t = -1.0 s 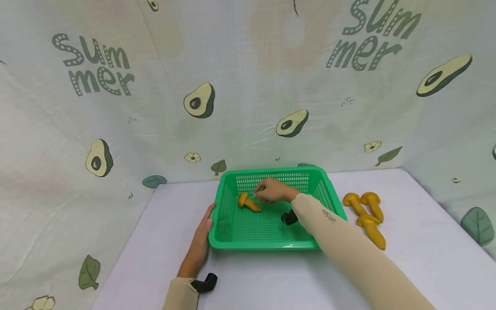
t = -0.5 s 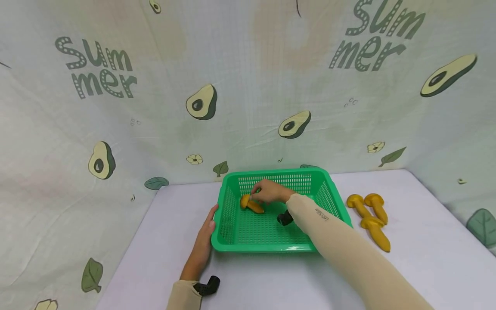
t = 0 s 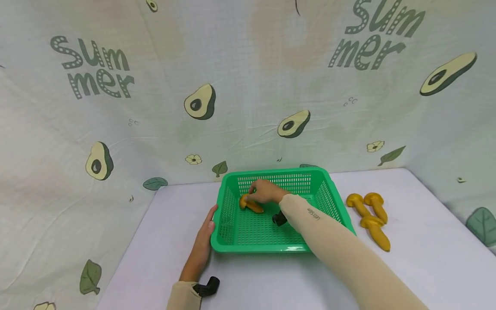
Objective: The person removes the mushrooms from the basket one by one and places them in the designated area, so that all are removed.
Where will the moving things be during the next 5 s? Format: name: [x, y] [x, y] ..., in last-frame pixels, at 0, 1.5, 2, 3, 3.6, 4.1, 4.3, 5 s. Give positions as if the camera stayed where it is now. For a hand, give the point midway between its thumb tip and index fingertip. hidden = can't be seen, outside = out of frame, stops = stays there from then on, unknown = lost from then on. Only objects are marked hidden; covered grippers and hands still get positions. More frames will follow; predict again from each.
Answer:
yellow toy mushroom: [251, 205] [250, 205] [251, 206] [256, 198] [257, 191] [263, 185] [267, 183] [277, 180]
right hand: [247, 199] [245, 202] [244, 203] [250, 194] [252, 185] [258, 178] [262, 177] [273, 173]

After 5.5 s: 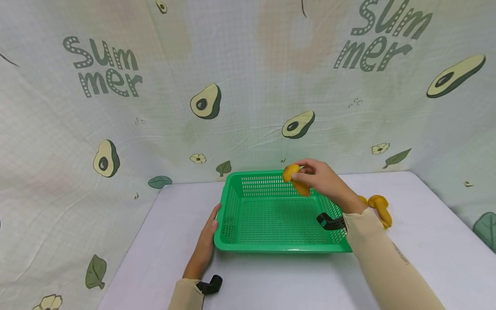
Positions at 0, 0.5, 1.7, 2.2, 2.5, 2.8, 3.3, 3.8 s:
yellow toy mushroom: [297, 180] [313, 184] [340, 194] [347, 197] [355, 200] [360, 202] [366, 205] [377, 212]
right hand: [294, 173] [313, 176] [342, 183] [350, 187] [359, 191] [366, 192] [371, 196] [381, 202]

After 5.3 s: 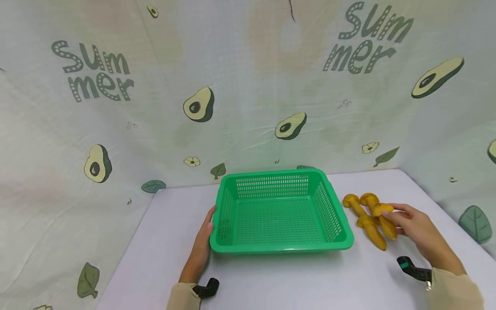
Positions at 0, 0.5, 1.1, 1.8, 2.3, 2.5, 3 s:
yellow toy mushroom: [385, 220] [393, 225] [397, 231] stops
right hand: [394, 211] [403, 216] [407, 222] [403, 224] [405, 222] [404, 223] [407, 220]

